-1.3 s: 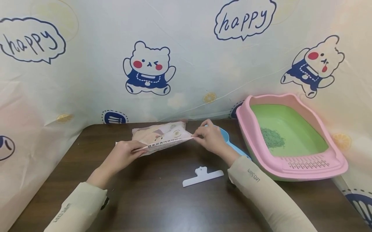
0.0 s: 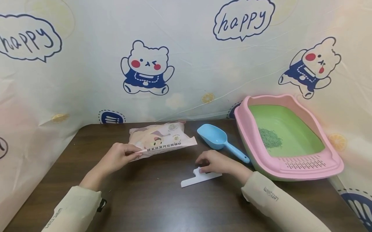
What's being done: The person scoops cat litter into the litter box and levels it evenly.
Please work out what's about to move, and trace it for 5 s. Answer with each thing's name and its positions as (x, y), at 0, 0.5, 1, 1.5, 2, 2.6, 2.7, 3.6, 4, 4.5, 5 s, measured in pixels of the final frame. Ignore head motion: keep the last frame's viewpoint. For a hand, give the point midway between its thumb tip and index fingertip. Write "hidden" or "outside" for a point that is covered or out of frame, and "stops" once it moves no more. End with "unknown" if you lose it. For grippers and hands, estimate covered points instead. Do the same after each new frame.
white sealing clip: (201, 178) (200, 177) (200, 176) (201, 156) (202, 148) (198, 145) (195, 145) (182, 146) (179, 147) (174, 147) (169, 148)
right hand: (192, 168) (192, 172) (192, 170) (197, 157) (201, 149) (195, 145) (194, 145) (183, 146) (179, 145) (175, 146) (170, 146)

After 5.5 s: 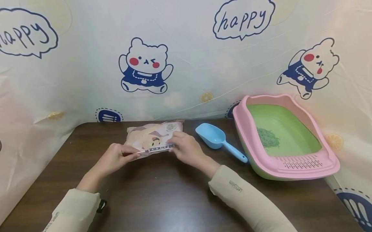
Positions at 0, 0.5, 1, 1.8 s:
white sealing clip: (163, 148) (160, 149) (160, 151) (159, 159)
right hand: (162, 146) (155, 147) (156, 151) (163, 159)

